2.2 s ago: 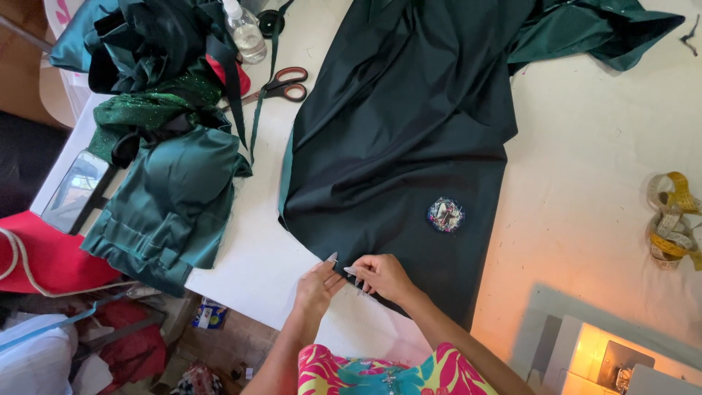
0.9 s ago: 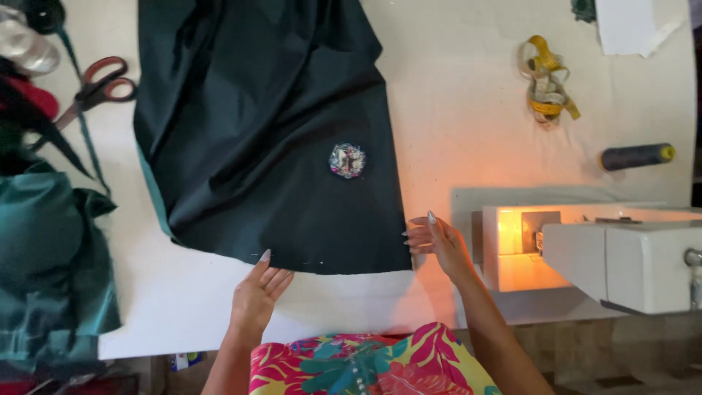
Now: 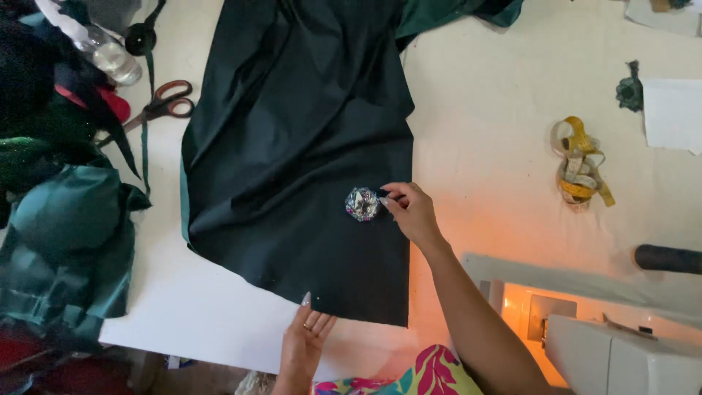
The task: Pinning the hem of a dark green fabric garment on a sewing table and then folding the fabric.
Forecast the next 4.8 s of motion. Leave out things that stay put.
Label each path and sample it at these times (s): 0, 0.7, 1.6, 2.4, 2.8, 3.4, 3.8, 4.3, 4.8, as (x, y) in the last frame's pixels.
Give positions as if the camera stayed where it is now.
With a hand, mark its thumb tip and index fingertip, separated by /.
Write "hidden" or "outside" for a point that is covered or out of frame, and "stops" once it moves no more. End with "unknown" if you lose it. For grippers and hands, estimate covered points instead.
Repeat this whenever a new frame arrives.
dark green fabric garment: (305, 159) (305, 165) (305, 167) (306, 169) (306, 170) (305, 168) (306, 173) stops
sewing pin: hidden hidden hidden hidden hidden (368, 201) (391, 211) (359, 311) (360, 310)
left hand: (308, 293)/(305, 300) (314, 293)/(320, 300) (313, 295)/(318, 302) (316, 297)/(322, 305) (315, 297)/(317, 303) (313, 297)/(318, 301) (317, 305)/(324, 305) (335, 304)/(341, 300) (334, 302)/(339, 299)
right hand: (386, 200)/(383, 189) (369, 203)/(371, 204) (375, 207)/(368, 189) (363, 202)/(365, 194) (393, 189)/(387, 185) (373, 203)/(372, 201) (405, 214)/(402, 209) (371, 314)/(367, 312) (368, 311)/(368, 312)

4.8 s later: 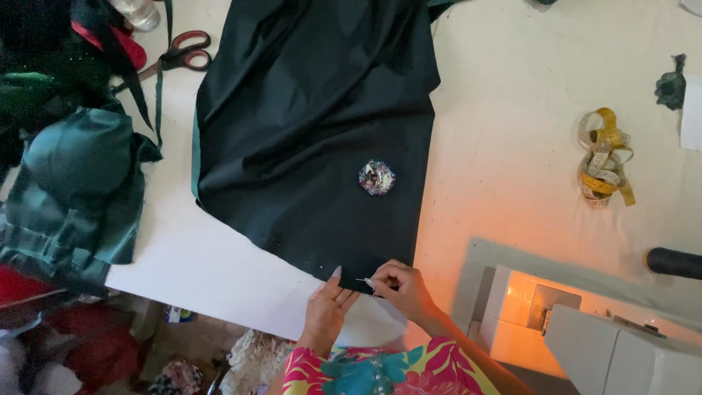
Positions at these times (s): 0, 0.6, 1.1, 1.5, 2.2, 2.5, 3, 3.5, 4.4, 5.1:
sewing pin: hidden hidden hidden hidden hidden hidden (390, 176) (400, 173) (375, 283) (393, 267)
left hand: (338, 268)/(342, 267) (336, 269)/(343, 268) (335, 265)/(342, 264) (337, 266)/(342, 273) (357, 272)/(362, 272) (356, 273)/(365, 272) (361, 276)/(364, 276) (361, 275)/(365, 276) (367, 274)/(371, 275) (367, 274)/(370, 275)
right hand: (370, 281)/(370, 282) (368, 280)/(366, 280) (366, 283)/(367, 285) (362, 281)/(364, 285) (400, 177)/(396, 173) (389, 175)/(388, 175) (396, 172)/(397, 176) (412, 181)/(410, 182) (379, 288)/(384, 292) (406, 271)/(401, 270)

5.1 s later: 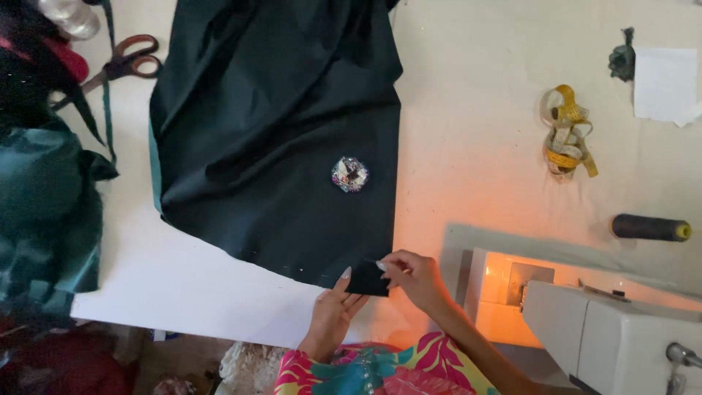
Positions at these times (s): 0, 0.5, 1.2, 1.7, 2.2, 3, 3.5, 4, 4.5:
sewing pin: (373, 262) (386, 282) (387, 282) (385, 280) (378, 287) (384, 283) (373, 281) (381, 278) (380, 291)
left hand: (347, 272)/(352, 272) (367, 278)/(370, 272) (379, 290)/(381, 286) (379, 286)/(382, 281) (375, 286)/(379, 279) (368, 284)/(376, 283) (365, 284)/(375, 280) (370, 277)/(371, 273) (367, 279)/(368, 273)
right hand: (385, 265)/(381, 264) (395, 282)/(392, 284) (393, 282)/(393, 288) (389, 284)/(390, 290) (385, 284)/(384, 287) (392, 282)/(392, 285) (380, 279)/(381, 282) (398, 274)/(394, 271) (389, 289)/(392, 293)

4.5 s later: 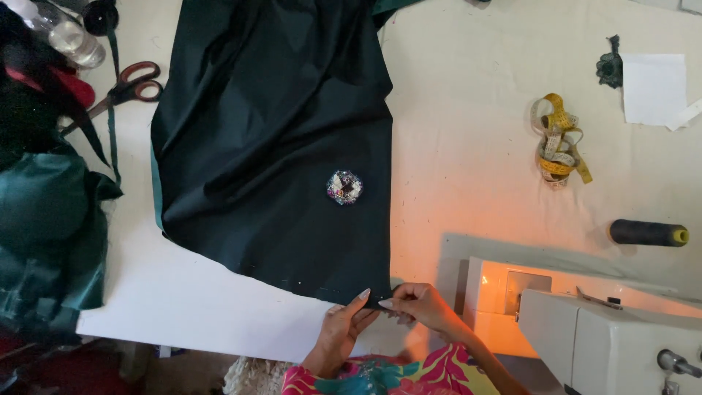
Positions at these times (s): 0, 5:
dark green fabric garment: (278, 151) (300, 111)
right hand: (387, 300)/(390, 305) outside

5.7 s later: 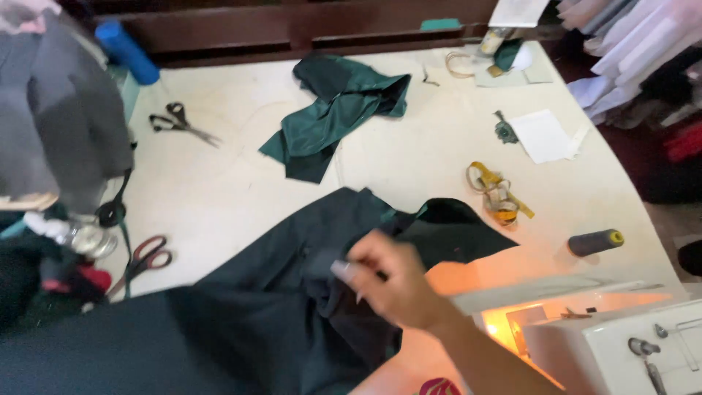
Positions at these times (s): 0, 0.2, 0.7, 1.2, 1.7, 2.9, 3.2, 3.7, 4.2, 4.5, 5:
dark green fabric garment: (258, 318) (225, 342) (212, 359) (187, 375) (191, 376) (198, 371) (195, 369) (204, 367) (219, 361) (216, 361) (210, 362)
round blue pin holder: hidden (477, 243) (477, 243) (477, 243) (477, 243) (477, 243) (477, 243) (477, 243) (476, 239) (468, 243) (440, 287)
right hand: (341, 269)/(354, 272) (307, 375)/(309, 365) (371, 336)/(365, 309) outside (295, 378)/(292, 370) (348, 330)/(328, 323) (362, 333)/(349, 339) (340, 322)/(337, 324) (482, 237)/(479, 233) (473, 247)/(466, 244) (446, 284)/(444, 284)

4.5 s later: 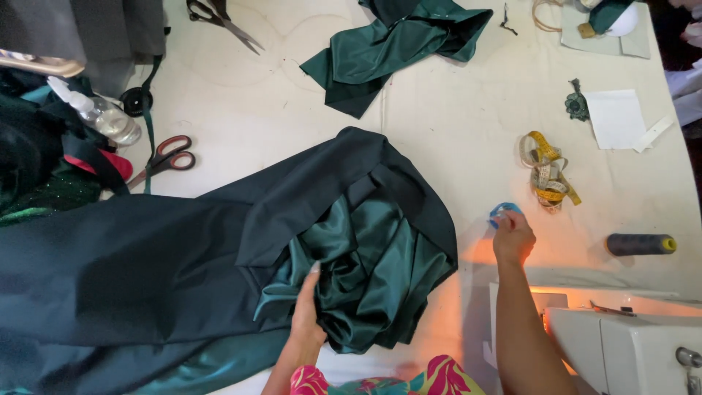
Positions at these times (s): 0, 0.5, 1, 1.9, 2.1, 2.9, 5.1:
dark green fabric garment: (230, 272) (225, 272) (232, 270) (210, 271) (208, 279) (236, 268) (166, 302)
round blue pin holder: (505, 215) (464, 253) (471, 256) (501, 237) (509, 241) stops
left hand: (316, 269)/(330, 271) (316, 280)/(319, 282) (339, 286)/(324, 304) (259, 297)/(266, 288) (269, 283)/(265, 285) (246, 286)/(242, 255) outside
right hand: (507, 221)/(500, 216) (469, 251)/(466, 251) (337, 273)/(335, 271) (495, 242)/(501, 237) (460, 228)/(475, 205) (389, 355)/(389, 340) (336, 381)/(327, 329)

